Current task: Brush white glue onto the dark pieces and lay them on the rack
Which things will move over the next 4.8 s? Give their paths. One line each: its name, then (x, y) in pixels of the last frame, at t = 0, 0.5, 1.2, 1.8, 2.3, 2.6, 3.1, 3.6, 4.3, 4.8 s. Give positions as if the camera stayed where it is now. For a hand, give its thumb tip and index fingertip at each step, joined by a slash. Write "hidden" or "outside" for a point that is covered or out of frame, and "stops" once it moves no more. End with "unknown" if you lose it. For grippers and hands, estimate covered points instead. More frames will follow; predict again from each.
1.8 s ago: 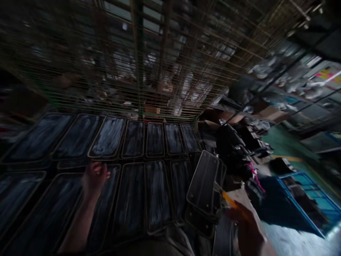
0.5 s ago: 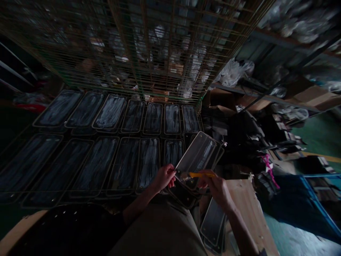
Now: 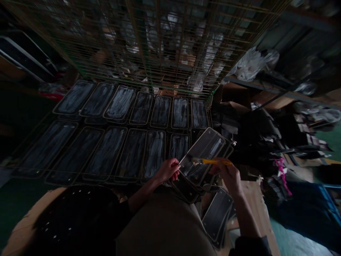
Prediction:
yellow-handled glue brush: (211, 162) (197, 155) (219, 167) (296, 213) (258, 181) (282, 196) (224, 153) (206, 155) (214, 161) (212, 164)
dark rectangular piece with tan edging: (202, 154) (208, 154) (207, 161) (230, 165) (230, 170) (217, 175) (204, 166) (203, 163) stops
left hand: (182, 166)/(179, 167) (192, 173)/(187, 171) (192, 180)/(190, 173) (206, 173)/(210, 171) (215, 185)/(211, 185) (199, 194)/(195, 187) (185, 178)/(180, 179) stops
right hand: (219, 162)/(215, 160) (194, 170)/(191, 161) (211, 182)/(208, 172) (268, 220)/(272, 210) (240, 193)/(241, 180) (264, 206)/(266, 194) (224, 157)/(222, 151) (209, 161)/(206, 156) (224, 165)/(220, 162) (214, 171)/(211, 165)

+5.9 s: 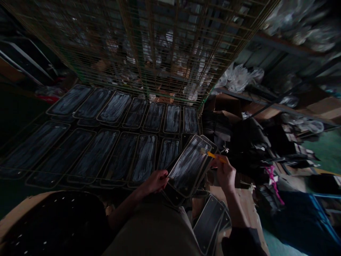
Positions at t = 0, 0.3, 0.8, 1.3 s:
yellow-handled glue brush: (213, 155) (207, 147) (203, 146) (195, 175)
right hand: (219, 159)/(215, 156) (211, 152)/(207, 149) (208, 150)/(205, 147) (198, 183)/(194, 178)

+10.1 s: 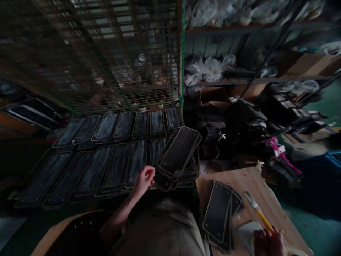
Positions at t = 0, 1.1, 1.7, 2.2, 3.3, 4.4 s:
yellow-handled glue brush: (260, 213) (195, 146) (190, 137) (174, 168) (168, 165) (186, 129)
left hand: (155, 172)/(154, 172) (166, 166)/(165, 165) (163, 166)/(159, 162) (162, 165)/(158, 166) (159, 162)/(158, 166) (159, 163)/(158, 167)
right hand: (272, 221)/(267, 222) (199, 148)/(200, 147) (190, 138)/(191, 138) (177, 169)/(177, 167) (170, 164)/(170, 164) (186, 130)/(187, 130)

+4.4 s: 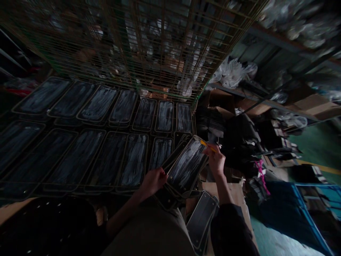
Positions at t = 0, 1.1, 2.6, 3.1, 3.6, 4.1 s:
yellow-handled glue brush: (208, 146) (214, 152) (183, 200) (178, 190) (197, 184) (226, 176)
left hand: (167, 175)/(164, 179) (168, 176)/(165, 180) (167, 177)/(164, 179) (166, 178)/(164, 179) (165, 177)/(165, 179) (176, 173)/(170, 174)
right hand: (209, 147)/(208, 146) (217, 156)/(215, 153) (191, 206)/(189, 201) (180, 195)/(180, 192) (204, 190)/(202, 186) (229, 182)/(228, 176)

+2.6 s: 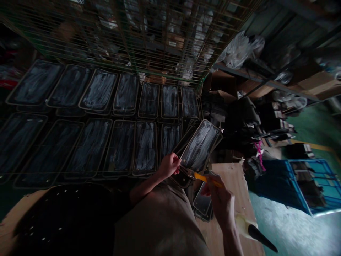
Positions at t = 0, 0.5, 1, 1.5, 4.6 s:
yellow-handled glue brush: (201, 178) (196, 170) (212, 164) (240, 155) (219, 152)
dark rectangular piece with tan edging: (200, 146) (199, 145) (201, 148) (207, 148) (148, 97)
left hand: (182, 160)/(178, 162) (180, 161)/(179, 162) (180, 160)/(180, 162) (194, 155)/(187, 157) (148, 120)/(147, 120)
right hand: (211, 182)/(207, 179) (199, 174)/(197, 172) (220, 168)/(217, 166) (245, 160)/(241, 155) (212, 161)/(209, 152)

